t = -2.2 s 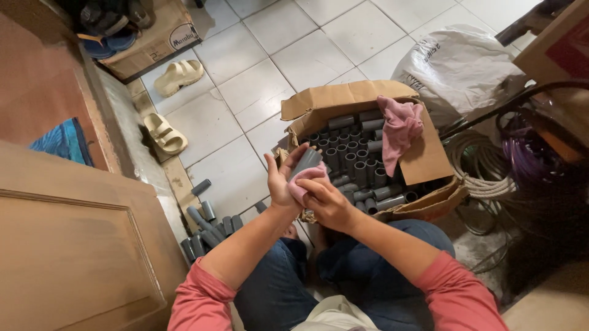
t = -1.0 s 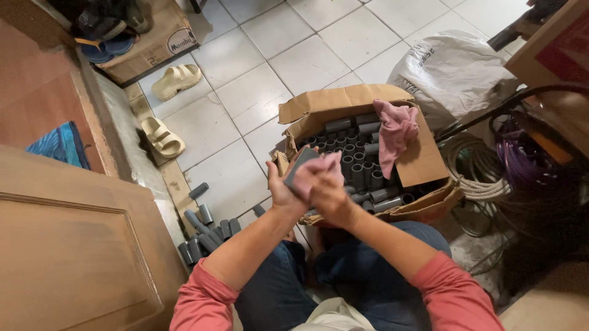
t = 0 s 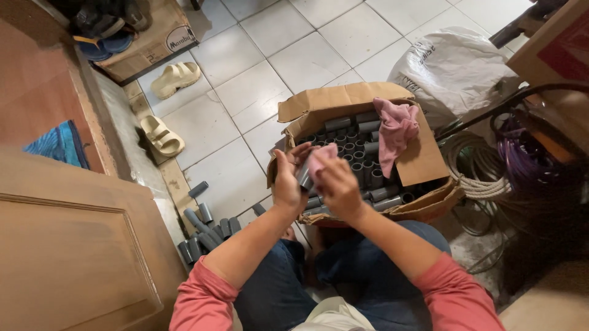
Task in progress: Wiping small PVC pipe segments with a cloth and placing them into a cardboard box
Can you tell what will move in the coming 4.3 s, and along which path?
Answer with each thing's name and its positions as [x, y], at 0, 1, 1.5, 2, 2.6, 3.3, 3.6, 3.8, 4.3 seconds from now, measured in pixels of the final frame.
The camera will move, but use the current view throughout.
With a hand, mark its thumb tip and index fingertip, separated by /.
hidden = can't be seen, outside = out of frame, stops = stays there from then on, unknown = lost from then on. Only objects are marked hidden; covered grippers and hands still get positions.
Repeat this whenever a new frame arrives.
pink cloth: [321, 160] [312, 177] [314, 178] [314, 173] [311, 175] [322, 167] [337, 170] [324, 163] [325, 159]
short gray PVC pipe segment: [306, 173] [300, 165] [299, 165] [295, 168] [298, 166] [301, 173] [315, 175] [311, 175] [305, 174]
left hand: [271, 153]/[310, 143] [261, 158]/[305, 148] [263, 155]/[307, 146] [266, 160]/[303, 150] [268, 160]/[312, 150] [274, 154]/[312, 149] [284, 151]/[322, 145] [277, 152]/[318, 144] [270, 159]/[310, 151]
right hand: [318, 174]/[317, 179] [302, 203]/[302, 203] [295, 201]/[300, 205] [309, 186]/[297, 189] [307, 187]/[304, 184] [321, 167]/[318, 172] [329, 162]/[330, 166] [325, 169]/[322, 168] [317, 175]/[313, 168]

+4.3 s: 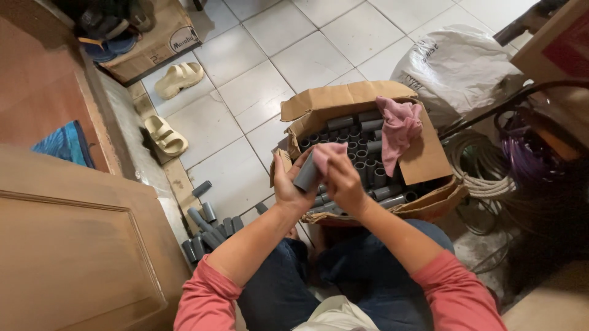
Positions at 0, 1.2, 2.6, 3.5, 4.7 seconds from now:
pink cloth: [328, 156] [322, 163] [336, 154] [322, 153] [312, 140]
short gray PVC pipe segment: [308, 172] [311, 162] [303, 145] [280, 134] [297, 160]
left hand: [273, 156]/[313, 149] [277, 149]/[316, 138] [263, 136]/[301, 123] [240, 138]/[273, 114] [260, 147]/[298, 135]
right hand: [320, 172]/[316, 165] [318, 174]/[312, 173] [343, 144]/[330, 131] [314, 170]/[315, 145] [304, 163]/[305, 163]

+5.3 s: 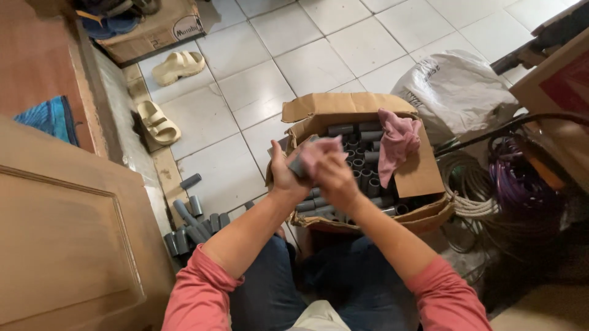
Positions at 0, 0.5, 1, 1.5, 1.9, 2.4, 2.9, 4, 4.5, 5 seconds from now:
pink cloth: [320, 153] [339, 135] [332, 145] [347, 159] [326, 162] [330, 148] [355, 146] [349, 163] [322, 170] [332, 157]
short gray PVC pipe segment: [301, 164] [310, 158] [310, 159] [327, 162] [321, 150] [315, 167] [317, 158] [325, 163] [323, 153] [315, 160]
left hand: [271, 140]/[313, 137] [276, 145]/[318, 142] [281, 150]/[316, 149] [301, 141]/[335, 137] [287, 139]/[322, 134] [283, 145]/[321, 135] [276, 141]/[319, 134] [291, 138]/[326, 131] [289, 143]/[322, 136] [282, 142]/[322, 134]
right hand: [317, 170]/[312, 176] [339, 157]/[339, 162] [329, 161]/[323, 153] [348, 154]/[344, 145] [329, 180]/[317, 187] [329, 166]/[323, 166] [345, 145]/[348, 147] [337, 159]/[342, 152] [316, 188]/[310, 190] [339, 179]/[328, 181]

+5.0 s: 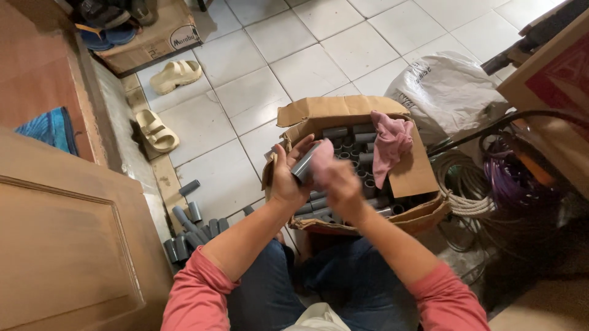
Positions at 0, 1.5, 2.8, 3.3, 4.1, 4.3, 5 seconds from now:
pink cloth: [322, 159] [332, 146] [350, 152] [373, 154] [336, 158] [342, 153] [344, 160]
short gray PVC pipe segment: [306, 163] [308, 155] [176, 246] [176, 243] [181, 249] stops
short gray PVC pipe segment: [335, 132] [335, 132] [335, 132] [335, 132] [329, 135] [326, 138] [312, 156]
left hand: [273, 146]/[312, 137] [268, 150]/[312, 139] [191, 245]/[183, 232] [195, 244]/[180, 231] [223, 178]/[211, 167] [258, 152]/[251, 137] [282, 145]/[313, 128]
right hand: [330, 180]/[319, 182] [326, 154]/[331, 167] [362, 156]/[361, 154] [371, 147]/[370, 142] [334, 136]/[348, 126] [330, 136]/[340, 121] [349, 158]/[345, 150]

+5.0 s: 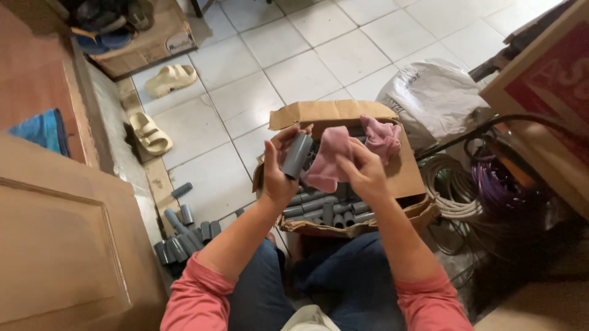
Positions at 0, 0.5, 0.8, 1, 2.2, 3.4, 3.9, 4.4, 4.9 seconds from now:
pink cloth: [329, 160] [301, 156] [304, 163] [313, 142] [303, 165] [305, 163] [297, 172] [309, 160] [311, 156]
short gray PVC pipe segment: [296, 155] [319, 153] [315, 158] [300, 173] [291, 166] [314, 147] [305, 150] [297, 167] [296, 166]
left hand: [267, 144]/[298, 128] [292, 145]/[316, 140] [275, 148]/[302, 137] [260, 153]/[289, 139] [270, 149]/[302, 139] [285, 137]/[318, 132] [278, 143]/[311, 139] [276, 148]/[305, 147] [271, 148]/[305, 146]
right hand: [334, 158]/[330, 150] [310, 171]/[300, 167] [304, 176]/[299, 175] [325, 155]/[311, 154] [305, 163]/[305, 167] [312, 156]/[317, 160] [297, 176]/[298, 175] [312, 160]/[314, 163] [310, 152]/[312, 154]

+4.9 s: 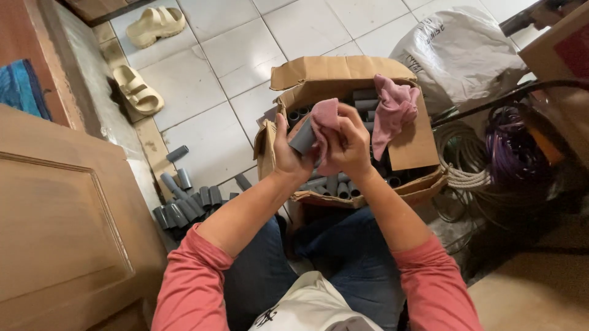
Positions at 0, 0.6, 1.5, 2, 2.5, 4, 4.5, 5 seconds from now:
pink cloth: [325, 127] [353, 124] [339, 123] [304, 143] [318, 125] [322, 114] [341, 147] [324, 137]
short gray PVC pipe segment: [306, 137] [314, 136] [314, 137] [314, 125] [300, 141] [304, 135] [317, 137] [310, 138]
left hand: [277, 115]/[316, 113] [279, 111]/[319, 105] [273, 114]/[320, 110] [266, 115]/[314, 111] [267, 119]/[313, 119] [271, 116]/[310, 115] [287, 108]/[318, 99] [276, 114]/[319, 101]
right hand: [324, 122]/[326, 125] [356, 111]/[354, 114] [342, 116]/[332, 110] [303, 158]/[299, 144] [322, 140]/[313, 130] [333, 126]/[315, 116] [330, 124]/[332, 109] [326, 137]/[318, 132]

